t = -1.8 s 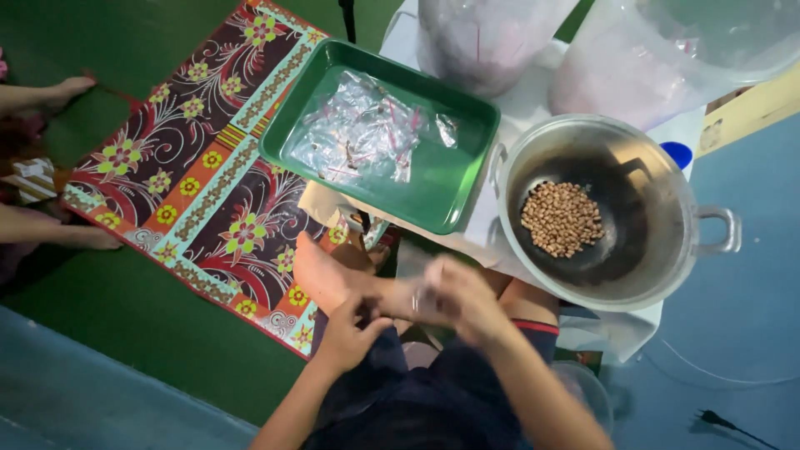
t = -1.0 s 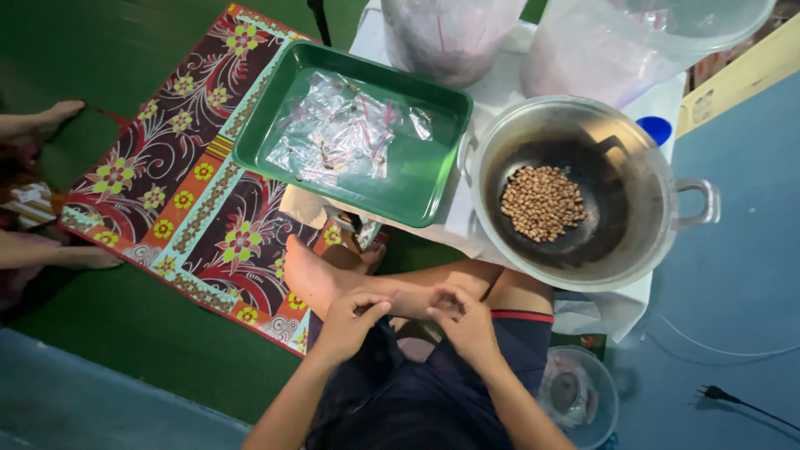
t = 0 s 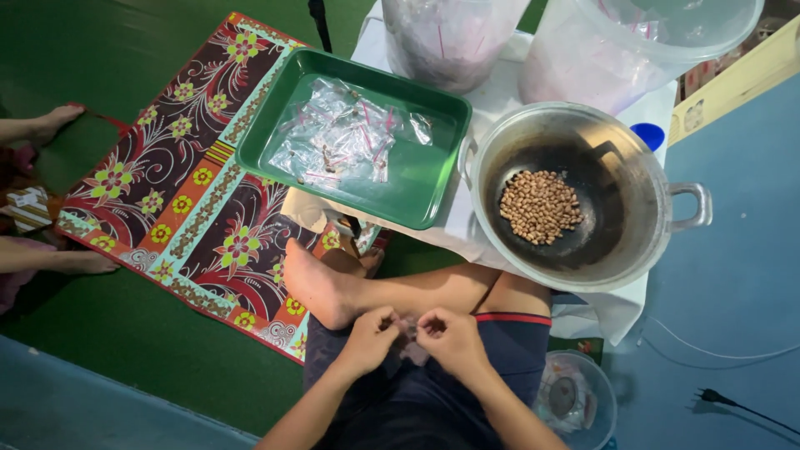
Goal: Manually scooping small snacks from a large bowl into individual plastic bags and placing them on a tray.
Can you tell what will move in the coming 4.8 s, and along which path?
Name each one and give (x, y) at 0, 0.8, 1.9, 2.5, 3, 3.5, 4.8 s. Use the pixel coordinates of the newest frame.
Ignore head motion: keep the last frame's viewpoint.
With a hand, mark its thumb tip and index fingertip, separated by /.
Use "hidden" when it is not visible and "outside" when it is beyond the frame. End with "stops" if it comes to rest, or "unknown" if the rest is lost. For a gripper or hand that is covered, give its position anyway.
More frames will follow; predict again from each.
small clear zip bag: (410, 335) (458, 321) (688, 49) hidden hidden hidden hidden
small clear zip bag: hidden hidden hidden (364, 172) (379, 196) (392, 295) (422, 336)
left hand: (400, 330)/(399, 333) (379, 316)/(381, 306) (349, 298)/(346, 281) (354, 307)/(348, 295) (357, 309)/(350, 296) (377, 317)/(366, 282) (415, 332)/(416, 325)
right hand: (422, 333)/(421, 330) (500, 326)/(506, 319) (734, 67)/(725, 58) (377, 185)/(361, 162) (387, 181)/(388, 175) (403, 273)/(401, 277) (425, 331)/(424, 325)

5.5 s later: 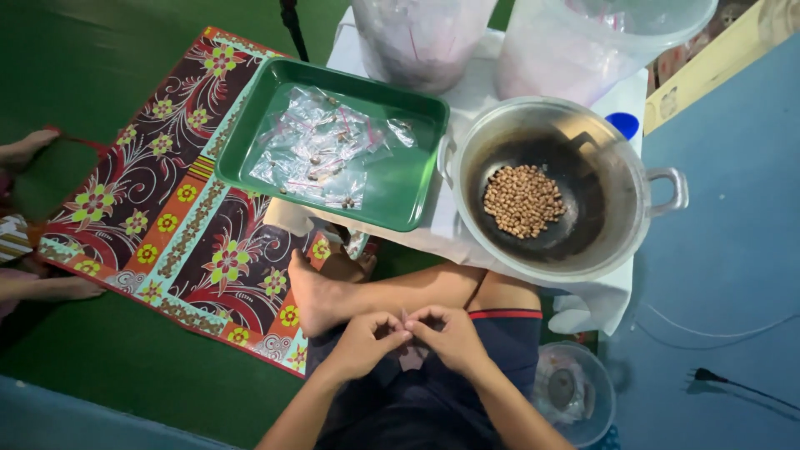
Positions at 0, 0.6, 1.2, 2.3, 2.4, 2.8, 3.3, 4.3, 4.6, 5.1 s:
small clear zip bag: (408, 337) (390, 317) (400, 319) (650, 99) (678, 74) hidden hidden hidden hidden hidden
small clear zip bag: hidden hidden hidden hidden (670, 110) (614, 186) (447, 311) (427, 325) (437, 320) (437, 327)
left hand: (404, 336)/(402, 339) (382, 316)/(374, 313) (373, 326)/(368, 312) (353, 298)/(339, 281) (353, 300)/(339, 282) (353, 311)/(338, 293) (425, 319)/(429, 308) (422, 320)/(422, 315) (429, 330)/(429, 324) (427, 325)/(425, 326)
right hand: (414, 326)/(410, 325) (396, 321)/(399, 316) (437, 303)/(435, 297) (691, 56)/(680, 81) (702, 52)/(692, 72) (631, 141)/(623, 101) (454, 283)/(446, 248) (424, 318)/(427, 314) (424, 334)/(438, 319) (441, 327)/(446, 321)

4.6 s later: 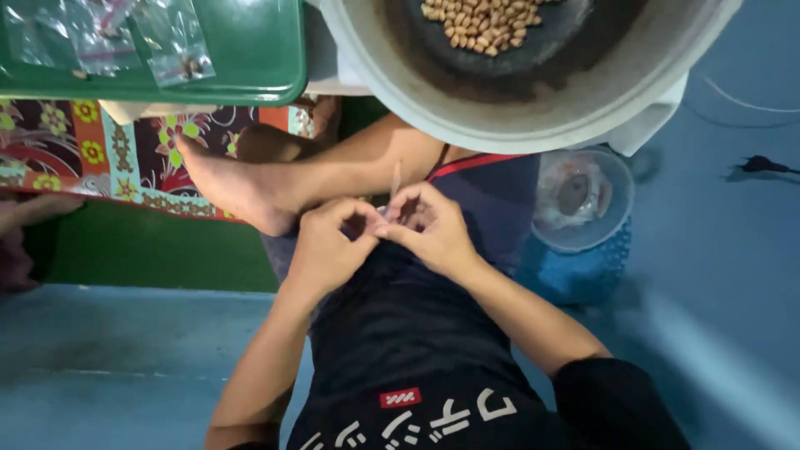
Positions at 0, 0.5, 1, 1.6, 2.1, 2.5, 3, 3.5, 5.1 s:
small clear zip bag: (391, 210) (391, 221) (378, 237) outside outside hidden hidden hidden hidden
left hand: (380, 229)/(377, 222) (377, 221)/(376, 223) (356, 247)/(345, 249) (295, 185)/(263, 168) (292, 193)/(266, 178) (283, 198)/(276, 185) (288, 193)/(276, 180) (290, 193)/(276, 177) unknown
right hand: (379, 231)/(395, 206) (396, 220)/(400, 213) (400, 218)/(391, 200) outside outside unknown

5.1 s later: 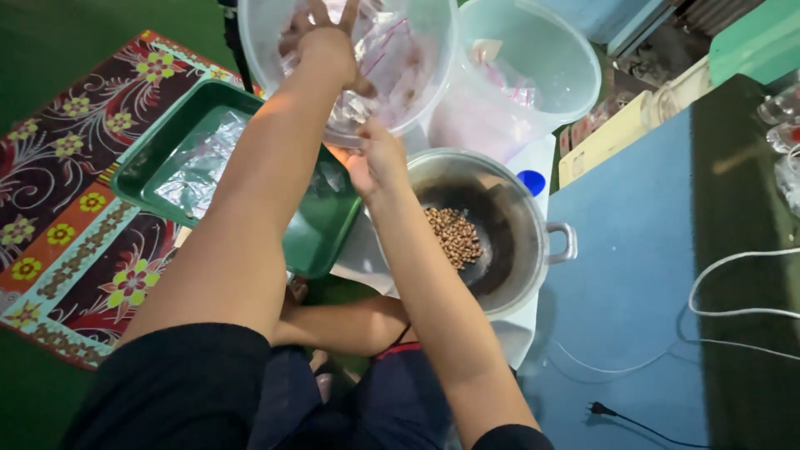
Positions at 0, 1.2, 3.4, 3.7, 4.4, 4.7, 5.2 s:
large translucent plastic bucket: (350, 53) (359, 54) (282, 151) stops
bunch of small clear zip bags: (369, 63) hidden hidden (289, 193) (251, 209) stops
small clear zip bag: hidden hidden hidden hidden (305, 377) (304, 392) (338, 355)
right hand: (361, 128)/(352, 121) (359, 72)/(370, 81) (322, 428)/(313, 395) (325, 425)/(316, 392) (322, 411)/(340, 346) (323, 391)/(319, 383) (366, 358)/(367, 347)

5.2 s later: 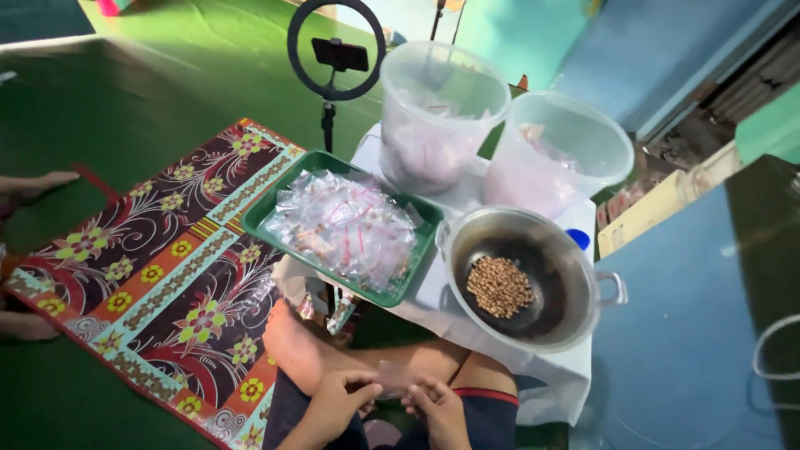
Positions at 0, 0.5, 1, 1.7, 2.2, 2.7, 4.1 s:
small clear zip bag: (394, 379) (394, 427) (381, 434) (398, 425) (517, 298) (551, 258) hidden
left hand: (374, 391)/(382, 385) (387, 442)/(384, 438) (369, 434)/(369, 431) (384, 421)/(378, 410) (375, 434)/(376, 425) (351, 441)/(352, 431) (374, 426)/(367, 416)
right hand: (416, 390)/(417, 381) (396, 436)/(397, 427) (388, 440)/(396, 412) (419, 428)/(420, 422) (547, 312)/(547, 307) (570, 252)/(570, 245) (588, 255)/(580, 253)

